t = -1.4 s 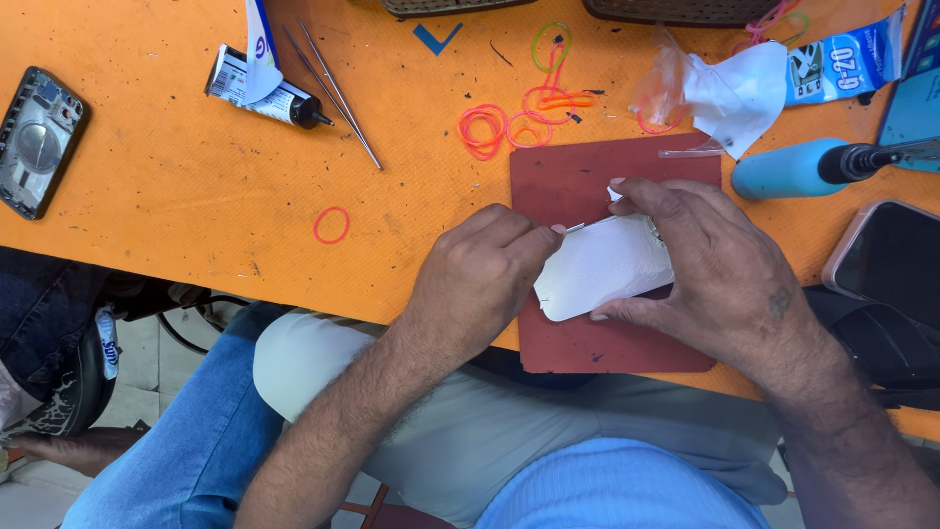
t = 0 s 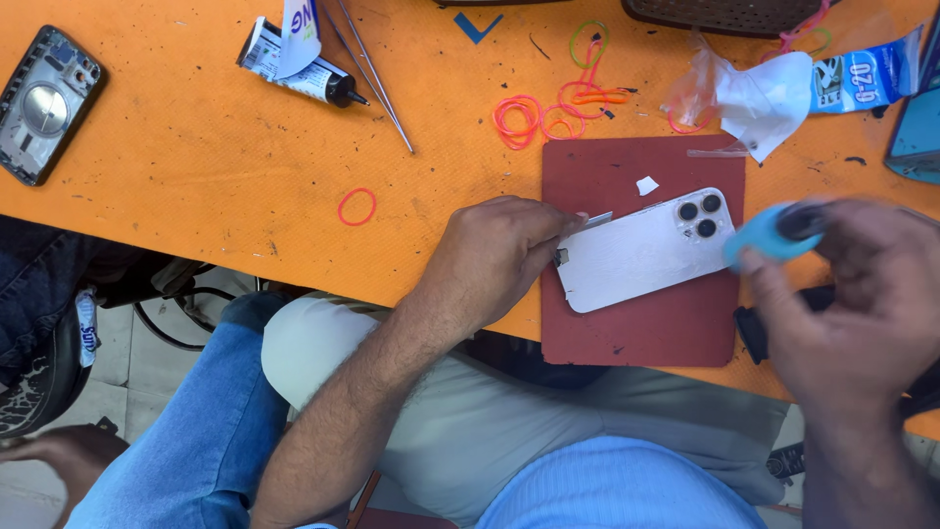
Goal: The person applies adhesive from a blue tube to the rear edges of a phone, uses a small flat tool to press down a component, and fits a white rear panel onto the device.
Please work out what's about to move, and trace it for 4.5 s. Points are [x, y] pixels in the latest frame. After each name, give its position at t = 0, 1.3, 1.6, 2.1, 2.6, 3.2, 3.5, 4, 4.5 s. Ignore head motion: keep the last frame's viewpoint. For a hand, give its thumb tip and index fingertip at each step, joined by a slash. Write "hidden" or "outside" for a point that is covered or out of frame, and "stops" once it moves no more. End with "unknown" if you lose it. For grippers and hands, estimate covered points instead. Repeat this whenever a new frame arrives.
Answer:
white phone with cracked back: [645, 250] [645, 250] [645, 250] [645, 250] [645, 250] [631, 256] [626, 258] [629, 262] [635, 282]
small flat razor blade: [595, 220] [599, 221] [599, 222] [599, 221] [598, 222] [592, 221] [583, 220] [590, 226] [604, 258]
blue squeeze bottle with black nozzle: [775, 235] [628, 258] [666, 259] [858, 193] [849, 203] stops
left hand: [562, 239]/[577, 222] [564, 241]/[583, 224] [564, 245]/[580, 228] [571, 244]/[569, 232] [564, 248]/[571, 233] [557, 248]/[569, 228] [571, 231]/[562, 225] [576, 232]/[568, 229] [587, 270]/[579, 258]
right hand: [772, 247]/[845, 210] [636, 280]/[628, 237] [672, 282]/[674, 239] [847, 218]/[902, 167] [665, 320]/[715, 232] [598, 321]/[614, 211] [607, 324]/[614, 216] [617, 330]/[620, 220] [618, 335]/[632, 249]

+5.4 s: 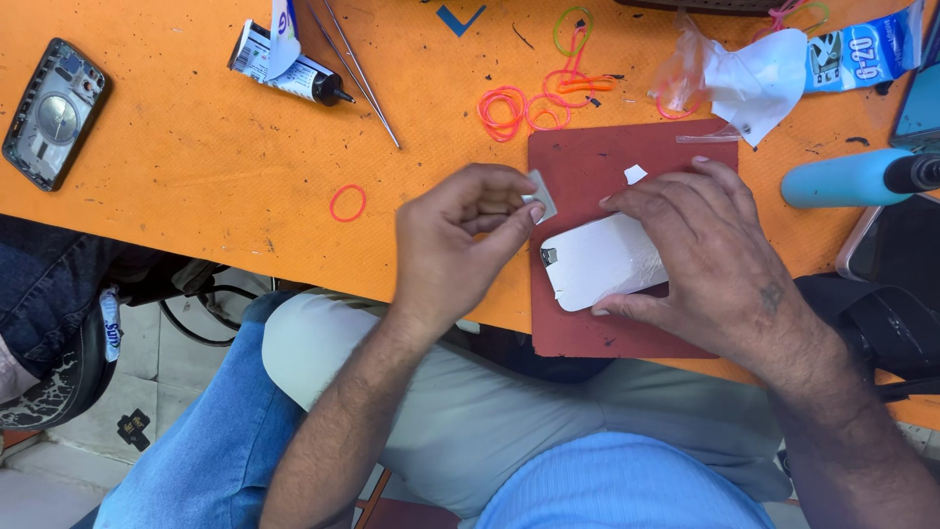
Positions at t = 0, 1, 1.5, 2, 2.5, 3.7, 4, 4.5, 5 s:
white phone with cracked back: [624, 251] [624, 254] [622, 257] [622, 254] [629, 269] [646, 289] [645, 292] [644, 300] [644, 300]
small flat razor blade: [539, 197] [584, 211] [590, 217] [589, 219] [601, 235] [626, 283] [628, 289] [628, 305] [631, 300]
left hand: [528, 209]/[525, 186] [572, 222]/[575, 204] [572, 232]/[575, 213] [557, 247]/[565, 227] [567, 250]/[572, 236] [601, 298]/[596, 284] [602, 307]/[601, 291] [574, 351]/[607, 312] [589, 350]/[614, 307]
right hand: [603, 316]/[613, 205] [600, 321]/[623, 198] [600, 321]/[624, 199] [600, 319]/[624, 200] [611, 322]/[615, 215] [612, 319]/[658, 289] [610, 314]/[657, 288] [613, 312]/[657, 301] [611, 312]/[654, 302]

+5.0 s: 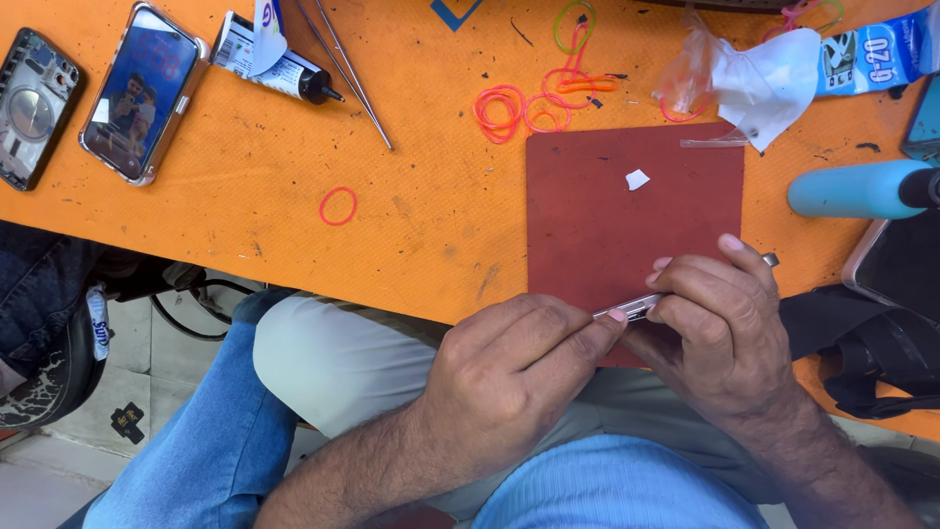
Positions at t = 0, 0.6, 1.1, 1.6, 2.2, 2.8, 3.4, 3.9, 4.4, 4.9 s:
white phone with cracked back: [646, 304] [647, 303] [648, 302] [648, 302] [647, 305] [646, 306] [623, 317] [619, 311] [619, 310] [625, 260]
small flat razor blade: [634, 310] [636, 306] [646, 309] [636, 314] [631, 316] [626, 316] [603, 318] [608, 314] [591, 316] [504, 229]
left hand: [589, 361]/[616, 318] [594, 330]/[607, 305] [604, 353]/[635, 310] [597, 352]/[620, 322] [585, 367]/[610, 327] [576, 377]/[598, 327] [573, 329]/[589, 312] [566, 352]/[591, 317] [567, 319]/[585, 307] [488, 233]/[497, 215]
right hand: [612, 316]/[658, 309] [611, 315]/[662, 311] [612, 312]/[658, 307] [614, 312]/[665, 312] [614, 315]/[663, 312] [616, 316]/[656, 311] [601, 319]/[629, 311] [612, 313]/[634, 305] [607, 315]/[632, 303] [613, 316]/[600, 218]

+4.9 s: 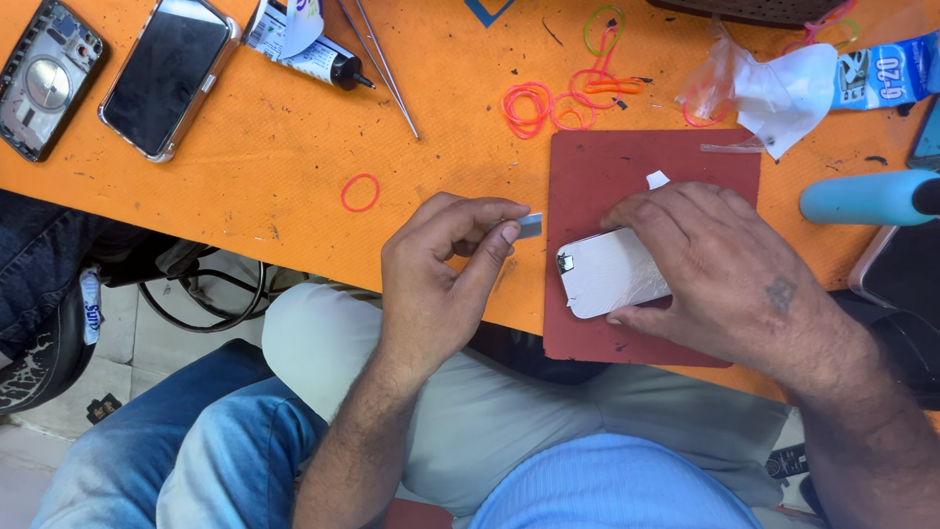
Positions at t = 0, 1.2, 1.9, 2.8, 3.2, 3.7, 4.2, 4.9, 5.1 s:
white phone with cracked back: [639, 263] [660, 271] [673, 286] [647, 280] [638, 282] [621, 284] [620, 284] [616, 281] [614, 281]
small flat razor blade: [527, 226] [539, 227] [529, 224] [522, 218] [554, 228] [597, 240] [598, 242] [596, 234] [598, 232]
left hand: [512, 229]/[521, 213] [523, 231]/[522, 215] [515, 229]/[510, 213] [510, 230]/[491, 235] [541, 244]/[533, 215] [584, 260]/[588, 238] [584, 261]/[583, 249] [583, 246]/[580, 235] [584, 243]/[579, 235]
right hand: [624, 317]/[618, 221] [628, 314]/[656, 226] [653, 274]/[636, 192] [680, 343]/[747, 218] [643, 366]/[696, 213] [605, 364]/[699, 224] [607, 365]/[699, 222] [658, 314]/[652, 190] [666, 305]/[650, 194]

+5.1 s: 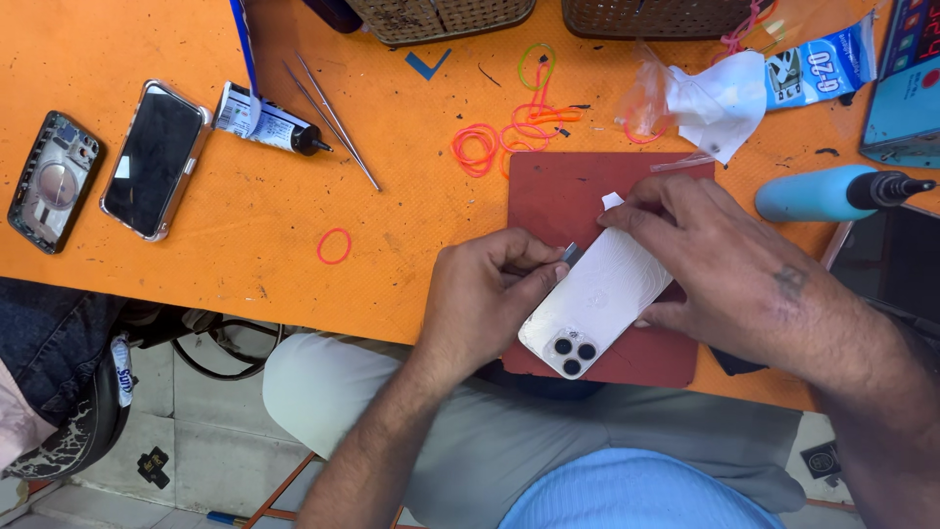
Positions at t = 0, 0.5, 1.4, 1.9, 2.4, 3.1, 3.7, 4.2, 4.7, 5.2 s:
white phone with cracked back: [598, 297] [611, 308] [621, 309] [610, 320] [604, 316] [601, 321] [601, 320] [597, 320] [601, 319] [609, 324]
small flat razor blade: [570, 254] [597, 276] [612, 292] [612, 283] [608, 275] [611, 277] [621, 274] [615, 270] [620, 271] [626, 279]
left hand: [557, 266]/[553, 258] [588, 291]/[579, 288] [606, 312]/[592, 305] [605, 300]/[596, 298] [599, 286]/[591, 290] [607, 291]/[599, 291] [609, 287]/[598, 284] [608, 282]/[588, 286] [610, 281]/[590, 286] [614, 292]/[599, 294]
right hand: [649, 317]/[615, 212] [652, 331]/[653, 241] [643, 329]/[665, 260] [638, 328]/[671, 267] [640, 322]/[660, 259] [644, 322]/[641, 257] [637, 321]/[647, 251] [640, 323]/[646, 257] [639, 321]/[644, 256] [640, 323]/[636, 258]

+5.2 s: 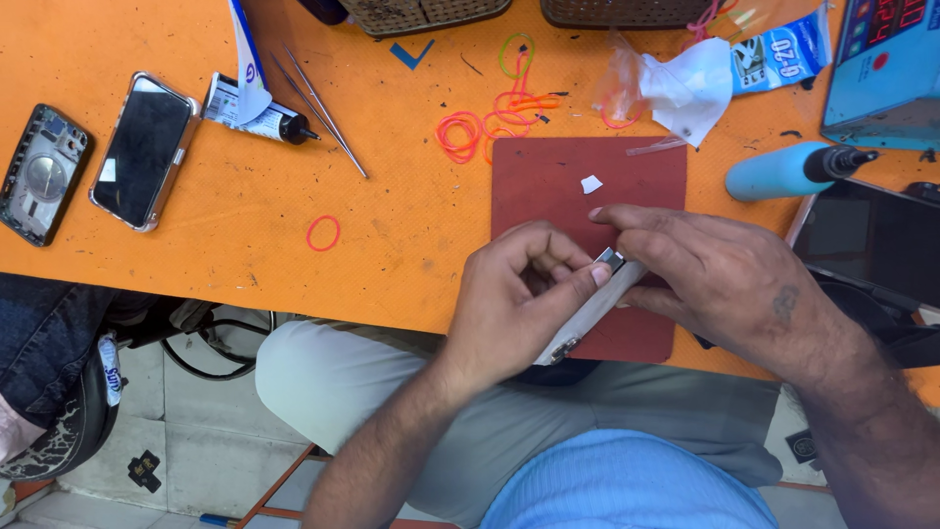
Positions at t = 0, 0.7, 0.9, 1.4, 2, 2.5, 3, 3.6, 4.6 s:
white phone with cracked back: [595, 306] [597, 295] [585, 286] [586, 277] [591, 275] [597, 272] [581, 276] [592, 276] [592, 276]
small flat razor blade: [609, 260] [572, 263] [548, 243] [569, 204] [576, 209] [585, 209] [579, 197] [588, 201] [593, 199]
blue squeeze bottle with black nozzle: [789, 170] [789, 170] [789, 170] [789, 170] [789, 170] [789, 170] [789, 170] [789, 170] [707, 212]
left hand: [598, 274]/[584, 276] [567, 277]/[558, 269] [545, 255]/[536, 252] [568, 226]/[562, 203] [566, 231]/[561, 220] [573, 236]/[575, 220] [571, 212]/[566, 205] [576, 233]/[578, 211] [571, 239]/[584, 204]
right hand: [625, 304]/[619, 239] [622, 311]/[625, 216] [620, 311]/[613, 185] [617, 309]/[624, 167] [612, 311]/[625, 170] [609, 320]/[630, 163] [602, 311]/[642, 155] [771, 221]/[906, 138] [720, 239]/[705, 185]

